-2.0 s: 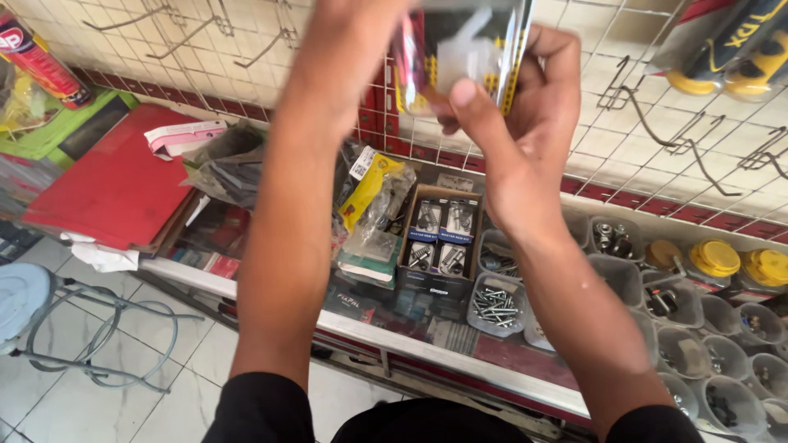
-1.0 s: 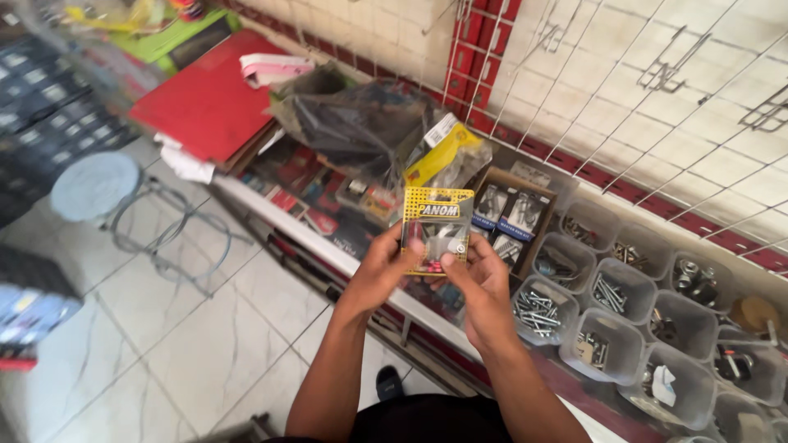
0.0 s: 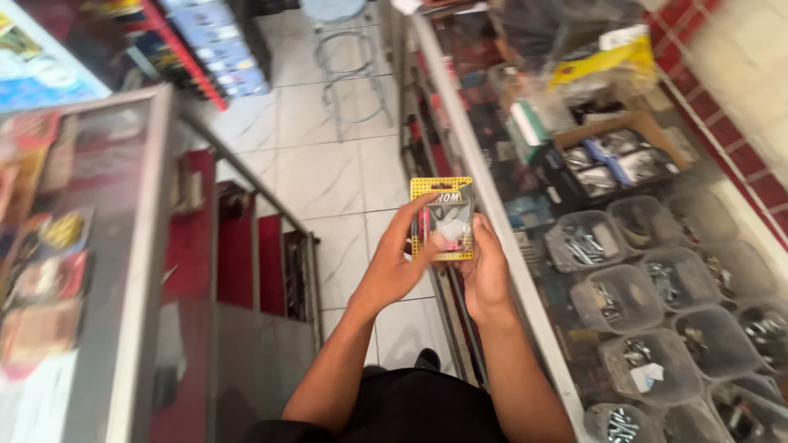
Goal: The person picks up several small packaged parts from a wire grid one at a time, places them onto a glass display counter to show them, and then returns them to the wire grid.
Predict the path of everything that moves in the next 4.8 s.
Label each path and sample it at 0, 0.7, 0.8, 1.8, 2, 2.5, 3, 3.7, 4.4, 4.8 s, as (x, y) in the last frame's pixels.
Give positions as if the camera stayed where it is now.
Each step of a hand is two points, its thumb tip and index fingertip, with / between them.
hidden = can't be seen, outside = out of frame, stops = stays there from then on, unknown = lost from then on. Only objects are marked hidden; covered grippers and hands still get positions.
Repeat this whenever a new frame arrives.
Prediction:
yellow blister pack with red part: (442, 219) outside outside outside outside outside outside hidden hidden hidden
left hand: (442, 243)/(424, 192) outside outside outside outside outside unknown
right hand: (480, 221)/(455, 213) outside outside outside outside outside unknown

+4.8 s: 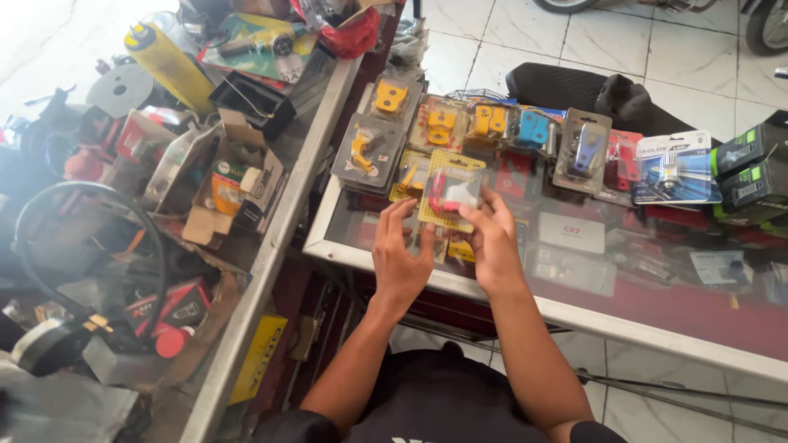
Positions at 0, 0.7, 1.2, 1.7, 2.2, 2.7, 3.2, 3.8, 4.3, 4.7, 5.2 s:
yellow blister pack with red part: (452, 191) (424, 170) (420, 171) (419, 171) (421, 170) (422, 171) (422, 171) hidden hidden hidden hidden
left hand: (430, 226)/(415, 200) (417, 227)/(389, 189) (423, 228)/(390, 189) (423, 231)/(394, 189) (425, 233)/(397, 189) (431, 235)/(407, 191) (464, 253)/(460, 228) outside outside outside outside
right hand: (466, 207)/(469, 184) (423, 177)/(440, 157) (415, 187)/(436, 163) (415, 188)/(436, 164) (420, 196)/(446, 174) (434, 219)/(461, 194) (497, 263)/(508, 239) outside outside outside outside

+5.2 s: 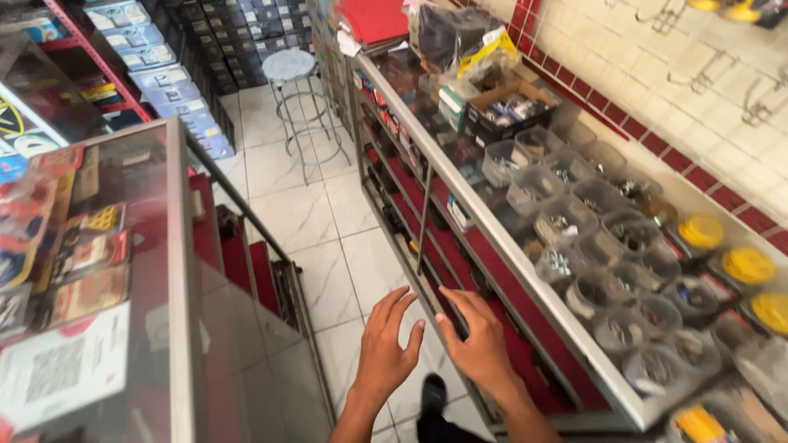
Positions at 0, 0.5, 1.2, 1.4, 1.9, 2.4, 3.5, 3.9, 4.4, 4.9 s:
left hand: (421, 323)/(412, 294) (438, 210)/(433, 184) (427, 152)/(423, 128) (410, 130)/(405, 106) (382, 88)/(382, 65) (421, 49)/(426, 31) unknown
right hand: (441, 315)/(444, 288) (450, 203)/(454, 180) (435, 150)/(440, 131) (419, 128)/(424, 110) (386, 89)/(385, 87) (425, 57)/(427, 54) outside outside outside outside

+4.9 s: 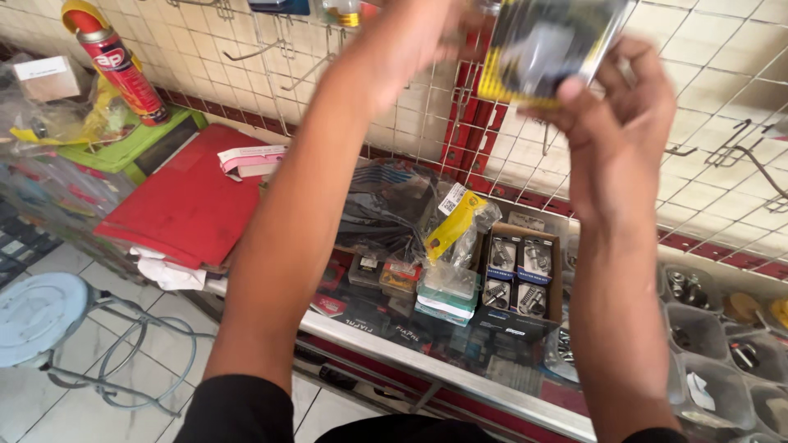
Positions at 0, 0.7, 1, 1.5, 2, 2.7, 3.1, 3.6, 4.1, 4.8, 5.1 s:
yellow blister pack with black part: (550, 43) (448, 251) (439, 308) (381, 421) outside outside outside outside hidden hidden hidden
right hand: (564, 82)/(586, 38) (463, 274)/(461, 250) (460, 316)/(448, 300) (402, 410)/(386, 392) outside outside outside outside unknown

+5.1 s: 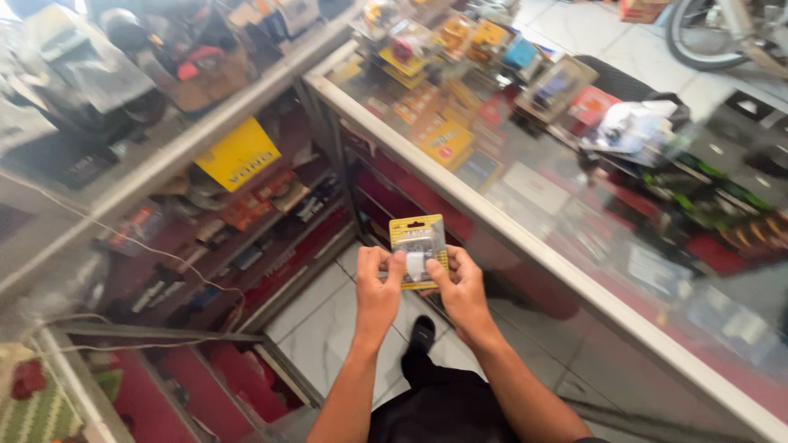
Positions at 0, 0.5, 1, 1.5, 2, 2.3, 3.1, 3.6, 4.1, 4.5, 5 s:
yellow blister pack with black part: (419, 252) (432, 153) (444, 114) (443, 99) (445, 84) (445, 83) (447, 81) (448, 84) (448, 84) hidden hidden
left hand: (401, 254)/(394, 265) (419, 167)/(408, 146) (411, 118)/(419, 92) (405, 90)/(410, 61) (407, 97)/(415, 70) (408, 97)/(418, 70) (408, 98)/(419, 71) (422, 114)/(433, 94) (509, 272)/(549, 263) outside outside
right hand: (432, 261)/(430, 249) (443, 155)/(445, 148) (422, 113)/(463, 78) (425, 98)/(460, 70) (426, 90)/(461, 52) (427, 89)/(461, 52) (427, 87)/(464, 53) (434, 109)/(461, 84) (528, 290)/(560, 280) outside outside

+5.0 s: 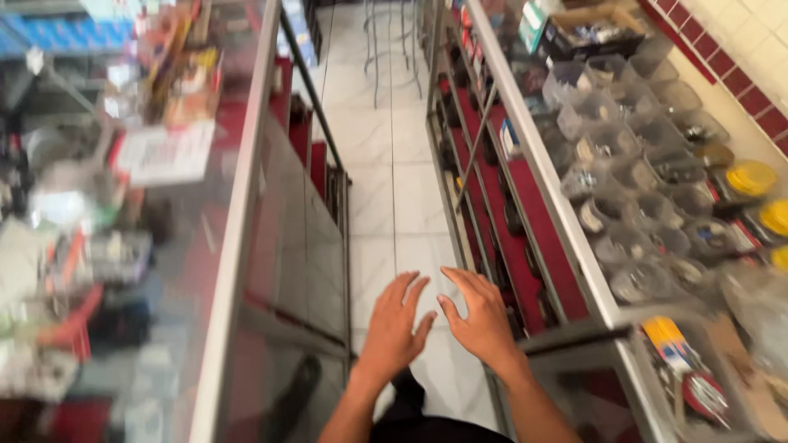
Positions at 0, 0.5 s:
left hand: (433, 317)/(425, 280) (434, 189)/(433, 156)
right hand: (443, 299)/(445, 270) (447, 180)/(458, 152)

